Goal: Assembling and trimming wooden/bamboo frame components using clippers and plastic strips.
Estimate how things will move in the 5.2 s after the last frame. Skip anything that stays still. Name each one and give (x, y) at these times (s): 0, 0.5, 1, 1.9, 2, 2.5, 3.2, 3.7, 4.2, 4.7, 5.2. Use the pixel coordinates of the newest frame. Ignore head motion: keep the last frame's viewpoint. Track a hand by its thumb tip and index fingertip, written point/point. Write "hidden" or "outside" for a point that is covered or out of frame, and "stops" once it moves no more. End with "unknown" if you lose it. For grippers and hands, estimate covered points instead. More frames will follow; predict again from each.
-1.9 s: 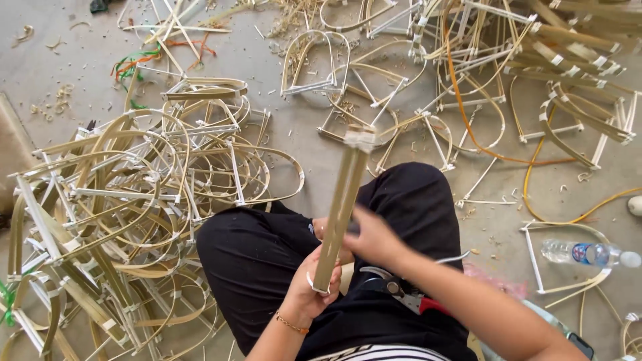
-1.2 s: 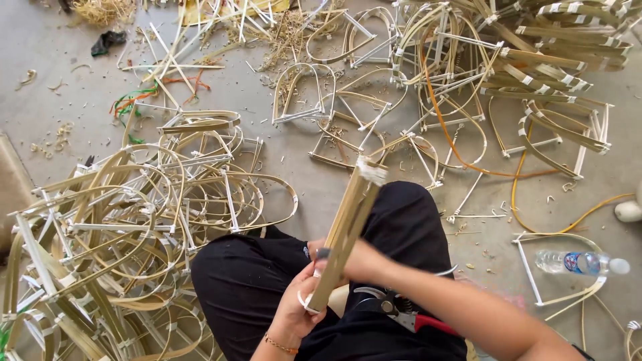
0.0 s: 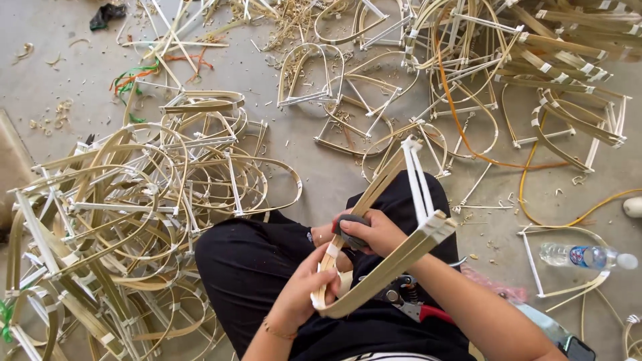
U-shaped bamboo frame with white crossbars: (386, 231) (357, 221) (367, 220) (332, 213) (358, 213) (358, 264) (307, 189) (348, 207) (345, 260) (319, 283) (104, 258)
dark gray sanding pad: (351, 227) (342, 217) (363, 168) (351, 221) (344, 214) (347, 220) (464, 244) hidden hidden hidden hidden
left hand: (333, 269)/(340, 246) (329, 275)/(340, 247) (332, 271)/(338, 245) (333, 253)/(341, 237) (337, 251)/(345, 233) (336, 256)/(343, 237) (296, 237)/(292, 229) (315, 248)/(315, 242) (291, 219)/(291, 206) (286, 215)/(294, 205) (84, 242)/(100, 236)
right hand: (342, 230)/(335, 230) (344, 211)/(349, 195) (352, 182)/(357, 177) (339, 226)/(342, 208) (337, 224)/(345, 207) (342, 219)/(349, 209) (461, 252)/(466, 235) (403, 225)/(397, 215) (391, 248)/(383, 249) (383, 295)/(366, 264) (402, 265)/(391, 241)

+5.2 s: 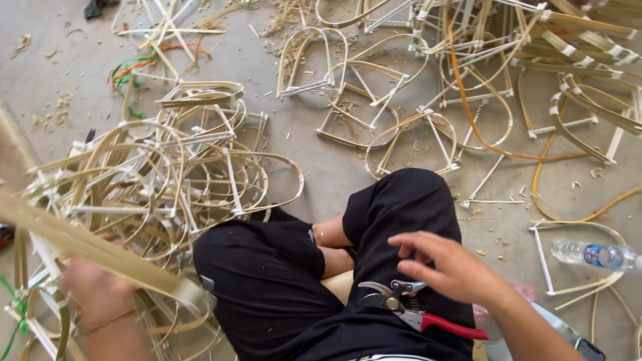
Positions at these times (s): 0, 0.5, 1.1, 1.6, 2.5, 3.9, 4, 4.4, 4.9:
U-shaped bamboo frame with white crossbars: (403, 143) (418, 156) (412, 118) (338, 233) (322, 226) hidden hidden hidden hidden
U-shaped bamboo frame with white crossbars: hidden hidden (435, 135) (435, 135) (435, 135) (435, 135) (422, 142) (424, 105) (346, 223)
left hand: (80, 241)/(96, 234) (220, 261)/(191, 252) (254, 234)/(228, 215) (278, 211)/(262, 184) (245, 200)/(259, 192) unknown
right hand: (402, 268)/(392, 242) (447, 178)/(448, 191) (443, 133)/(447, 124) (395, 213)/(385, 203) (367, 272)/(361, 233) (431, 184)/(434, 173) (419, 196)/(422, 191) (420, 150)/(433, 146) (409, 203)/(414, 193)

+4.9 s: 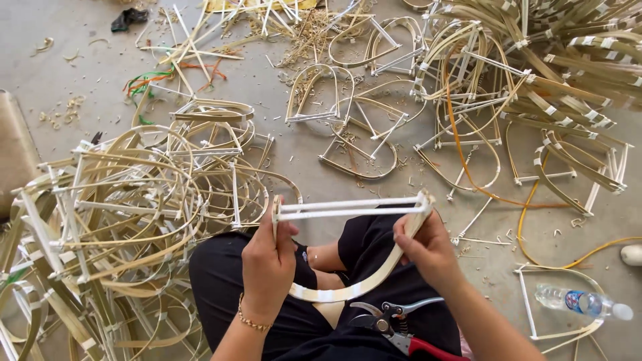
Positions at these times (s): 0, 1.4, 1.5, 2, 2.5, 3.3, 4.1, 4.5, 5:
dark gray sanding pad: hidden hidden hidden hidden (459, 265) (338, 236) (348, 207) (361, 267) (336, 263)
U-shaped bamboo frame with white crossbars: (351, 244) (392, 265) (365, 245) (339, 223) (358, 233) (357, 261) (356, 248) (315, 194) (374, 248)
left hand: (290, 222)/(280, 195) (350, 311)/(357, 302) (341, 300)/(351, 283) (326, 287)/(334, 268) (325, 280)/(338, 267) (326, 296)/(333, 276) (330, 291)/(340, 270) (275, 247)/(258, 225) (338, 288)/(346, 273)
right hand: (401, 234)/(405, 226) (429, 235)/(426, 212) (457, 237)/(456, 222) (403, 313)/(401, 301) (454, 277)/(465, 272) (338, 232)/(351, 211) (347, 216)/(353, 214) (360, 261)/(346, 244) (335, 257)/(338, 245)

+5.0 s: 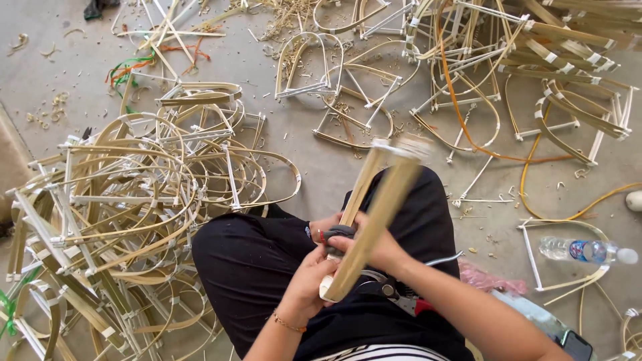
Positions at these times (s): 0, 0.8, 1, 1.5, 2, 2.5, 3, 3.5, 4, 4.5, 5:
dark gray sanding pad: (339, 237) (349, 161) (324, 232) (354, 195) (343, 200) (334, 205) (331, 230) (339, 218) (470, 214) hidden hidden
U-shaped bamboo frame with white crossbars: (371, 216) (352, 210) (350, 215) (321, 237) (319, 226) (313, 211) (306, 256) (317, 258) (306, 245) (327, 182) (347, 245)
left hand: (342, 261)/(350, 246) (331, 262)/(342, 244) (332, 258)/(341, 241) (326, 248)/(335, 242) (323, 246)/(330, 236) (329, 254)/(333, 248) (326, 255)/(324, 243) (332, 246)/(332, 254) (322, 226)/(325, 223) (313, 214)/(311, 210) (297, 216)/(284, 188)
right hand: (337, 230)/(340, 219) (341, 172)/(355, 154) (329, 204)/(335, 195) (333, 200)/(332, 191) (320, 227)/(323, 209) (322, 213)/(329, 180) (324, 231)/(332, 194) (327, 217)/(349, 168) (469, 211)/(468, 213) (375, 230)/(377, 192) (390, 213)/(384, 226)

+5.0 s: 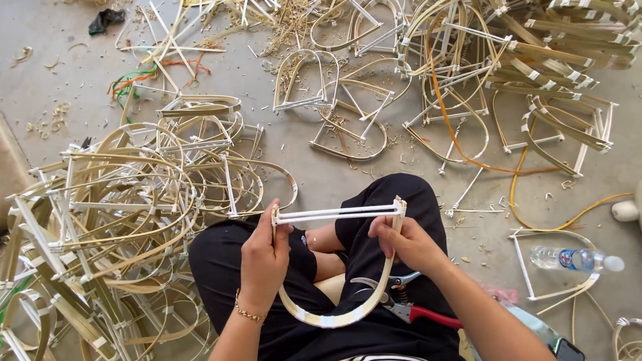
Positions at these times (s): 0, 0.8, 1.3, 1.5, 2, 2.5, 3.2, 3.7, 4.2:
U-shaped bamboo frame with white crossbars: (337, 256) (239, 219) (102, 159) stops
U-shaped bamboo frame with white crossbars: (349, 131) (349, 131) (349, 131) (349, 131) (383, 163) (464, 108) (411, 227) (391, 235) (326, 267)
left hand: (289, 226)/(277, 199) (171, 213)/(183, 212) (200, 269)/(163, 260) (206, 272)/(184, 262) (208, 265)/(186, 254) (298, 227)/(282, 205) (313, 251)/(300, 215) (314, 260)/(306, 229) (276, 224)/(284, 228)
right hand: (379, 226)/(373, 238) (396, 227)/(385, 206) (406, 176)/(411, 168) (387, 189)/(386, 178) (390, 207)/(393, 200) (496, 171)/(477, 185) (452, 220)/(432, 213) (442, 217)/(424, 210) (383, 301)/(374, 264)

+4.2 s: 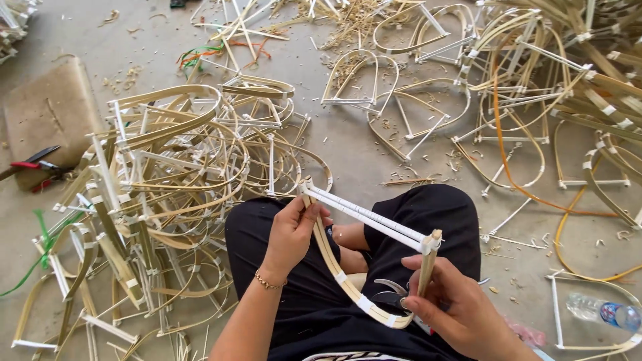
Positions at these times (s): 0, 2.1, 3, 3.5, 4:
U-shaped bamboo frame with white crossbars: (369, 253) hidden (109, 140) stops
U-shaped bamboo frame with white crossbars: (359, 80) (448, 172) (393, 182) (366, 232) (356, 240)
left hand: (317, 204)/(323, 210) (266, 238)/(255, 224) (325, 173)/(328, 153) (318, 197)/(317, 184) (308, 198)/(316, 185)
right hand: (411, 302)/(408, 264) (456, 213)/(453, 213) (463, 256)/(456, 217) (422, 240)/(405, 221) (403, 278)/(400, 244)

